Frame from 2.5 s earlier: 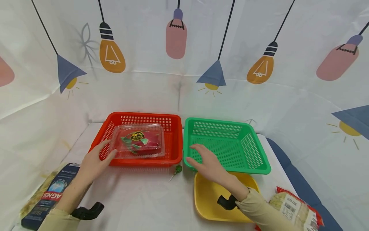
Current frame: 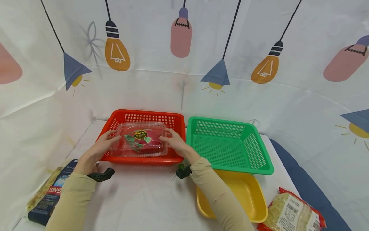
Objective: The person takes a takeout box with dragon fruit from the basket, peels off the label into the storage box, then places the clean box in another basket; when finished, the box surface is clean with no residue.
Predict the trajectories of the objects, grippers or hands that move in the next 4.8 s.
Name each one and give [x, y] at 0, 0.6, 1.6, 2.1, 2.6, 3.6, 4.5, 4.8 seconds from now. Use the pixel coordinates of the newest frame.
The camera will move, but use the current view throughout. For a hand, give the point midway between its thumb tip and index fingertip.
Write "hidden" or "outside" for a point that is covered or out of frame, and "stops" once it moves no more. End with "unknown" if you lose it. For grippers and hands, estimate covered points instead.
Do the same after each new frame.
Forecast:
clear plastic takeout box with dragon fruit: [141, 139] [142, 136] [143, 136] [140, 152] [138, 178] [137, 198] stops
round black and yellow label sticker: [141, 134] [142, 131] [145, 130] [143, 144] [141, 171] [137, 194] stops
left hand: [117, 133] [116, 127] [116, 121] [111, 136] [109, 161] [112, 183] stops
right hand: [160, 134] [162, 128] [169, 127] [169, 143] [170, 167] [163, 195] [134, 195] [134, 193]

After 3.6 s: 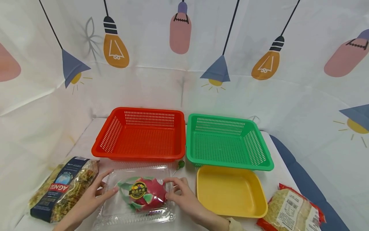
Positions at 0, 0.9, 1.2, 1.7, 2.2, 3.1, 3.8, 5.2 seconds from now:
round black and yellow label sticker: [138, 191] [137, 191] [138, 191] [137, 191] [137, 192] [139, 187] [166, 181] [205, 184]
right hand: [163, 192] [135, 192] [134, 190] [141, 188] [140, 188] [143, 185] [166, 177] [207, 186]

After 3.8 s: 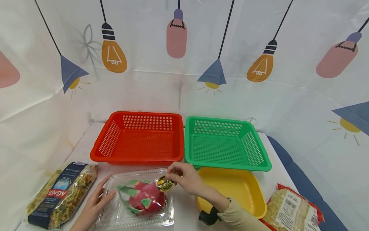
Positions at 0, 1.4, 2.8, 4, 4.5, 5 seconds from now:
round black and yellow label sticker: [165, 184] [204, 185] [204, 188] stops
right hand: [165, 180] [206, 187] [205, 191] [213, 193] [214, 196] [210, 193]

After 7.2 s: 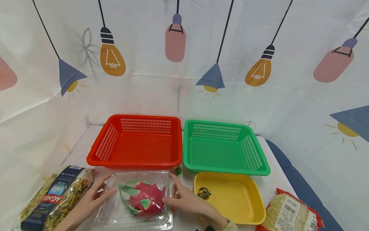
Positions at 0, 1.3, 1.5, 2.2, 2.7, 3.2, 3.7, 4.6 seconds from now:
clear plastic takeout box with dragon fruit: [137, 199] [163, 184] [166, 181] [182, 164] [197, 155] [211, 151] [217, 146] [220, 148]
left hand: [112, 182] [132, 170] [136, 165] [152, 149] [169, 148] [183, 146] [192, 136] [200, 141]
right hand: [165, 187] [193, 171] [198, 168] [217, 156] [227, 151] [238, 148] [247, 139] [244, 146]

